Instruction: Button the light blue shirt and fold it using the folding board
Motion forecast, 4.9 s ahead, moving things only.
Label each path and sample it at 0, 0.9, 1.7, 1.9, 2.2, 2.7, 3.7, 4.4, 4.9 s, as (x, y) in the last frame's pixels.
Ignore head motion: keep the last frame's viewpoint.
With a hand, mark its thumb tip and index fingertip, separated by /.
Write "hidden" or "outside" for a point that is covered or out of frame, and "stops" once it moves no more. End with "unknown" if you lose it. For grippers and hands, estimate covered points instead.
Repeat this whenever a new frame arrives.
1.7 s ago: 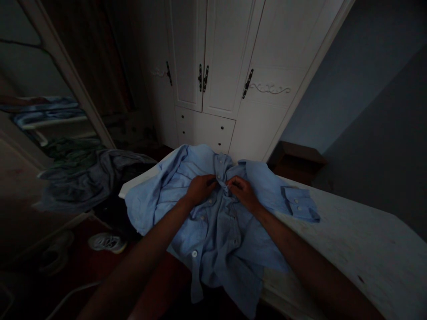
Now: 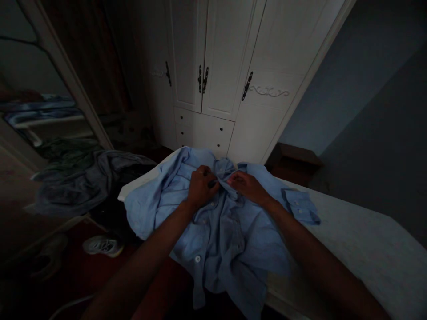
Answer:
left hand: (218, 182)/(216, 181) (223, 188)/(223, 184) (224, 188)/(224, 189) stops
right hand: (227, 182)/(229, 183) (226, 183)/(225, 183) (225, 185)/(221, 187) (226, 185)/(223, 187) (226, 185)/(221, 186) (222, 189)/(220, 184) (226, 184)/(223, 188) stops

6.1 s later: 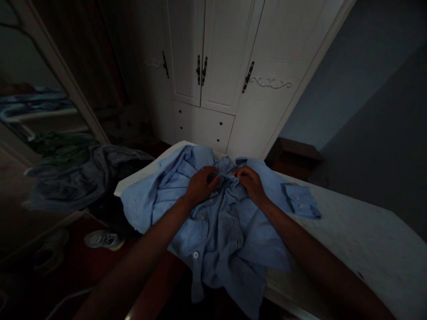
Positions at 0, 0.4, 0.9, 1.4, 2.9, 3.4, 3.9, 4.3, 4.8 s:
right hand: (238, 178)/(237, 179) (225, 180)/(225, 182) (226, 177)/(227, 179) (230, 177)/(230, 176) (224, 175)/(224, 165) (225, 177)/(217, 175) (221, 179)/(215, 174) (224, 177)/(218, 176) (223, 178)/(218, 176)

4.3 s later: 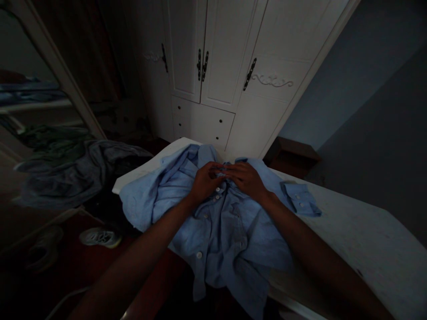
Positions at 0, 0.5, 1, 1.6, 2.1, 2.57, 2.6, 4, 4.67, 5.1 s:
left hand: (228, 176)/(223, 168) (226, 178)/(221, 169) (227, 179)/(220, 170) (228, 178)/(215, 171) (223, 172)/(220, 168) (227, 182)/(228, 175) stops
right hand: (227, 175)/(221, 174) (226, 175)/(221, 174) (226, 175)/(222, 173) (226, 173)/(223, 172) (235, 173)/(236, 172) (235, 179)/(235, 179) (233, 179)/(234, 179) (229, 173)/(226, 175) (229, 175)/(229, 176) (231, 178)/(224, 176)

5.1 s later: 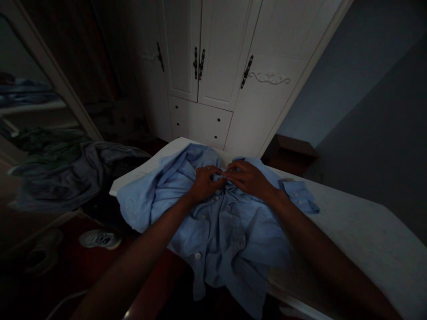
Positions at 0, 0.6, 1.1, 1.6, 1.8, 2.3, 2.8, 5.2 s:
left hand: (225, 179)/(225, 176) (226, 180)/(225, 177) (224, 180)/(224, 177) (225, 178)/(222, 176) (223, 178)/(222, 176) (222, 179)/(222, 177) (223, 178)/(224, 177) (192, 175)/(183, 145)
right hand: (228, 178)/(221, 176) (227, 179)/(225, 178) (228, 178)/(224, 180) (226, 176)/(223, 177) (226, 176)/(222, 177) (225, 175)/(220, 177) (226, 176)/(221, 176) (260, 171)/(262, 160)

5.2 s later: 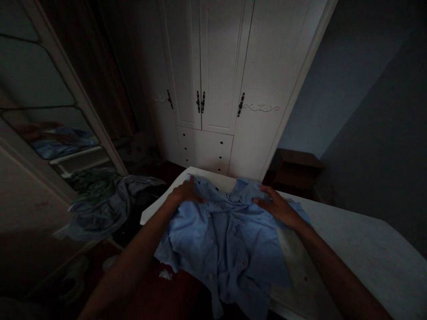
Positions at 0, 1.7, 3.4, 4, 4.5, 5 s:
light blue button-up shirt: (223, 233) (220, 191) hidden (191, 198) (189, 193) (189, 193)
left hand: (203, 203)/(194, 177) (216, 151)/(219, 151) (155, 191)/(151, 177) (184, 184)/(181, 183) (183, 196)/(183, 188) (254, 232)/(252, 237)
right hand: (256, 199)/(258, 187) (249, 229)/(246, 211) unknown

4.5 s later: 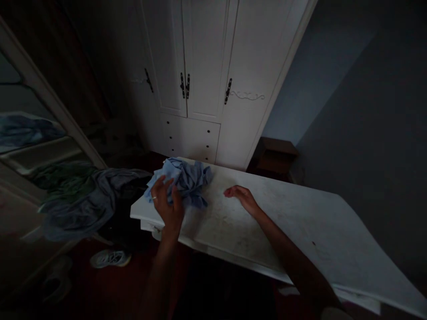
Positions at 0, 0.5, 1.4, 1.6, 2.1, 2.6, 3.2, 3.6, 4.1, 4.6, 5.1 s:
left hand: (176, 188)/(174, 180) (241, 215)/(240, 219) (242, 215)/(240, 220) (242, 215)/(239, 222) (241, 215)/(239, 221) (240, 215)/(239, 220) (238, 213)/(237, 218) (237, 213)/(236, 218) stops
right hand: (233, 188)/(227, 194) (317, 236)/(328, 257) (330, 246)/(332, 270) (329, 247)/(332, 270) (332, 247)/(331, 269) (330, 248)/(331, 269) (329, 248)/(332, 268) (330, 249)/(333, 270) (328, 248)/(332, 268) (325, 246)/(331, 267) (326, 244)/(331, 266)

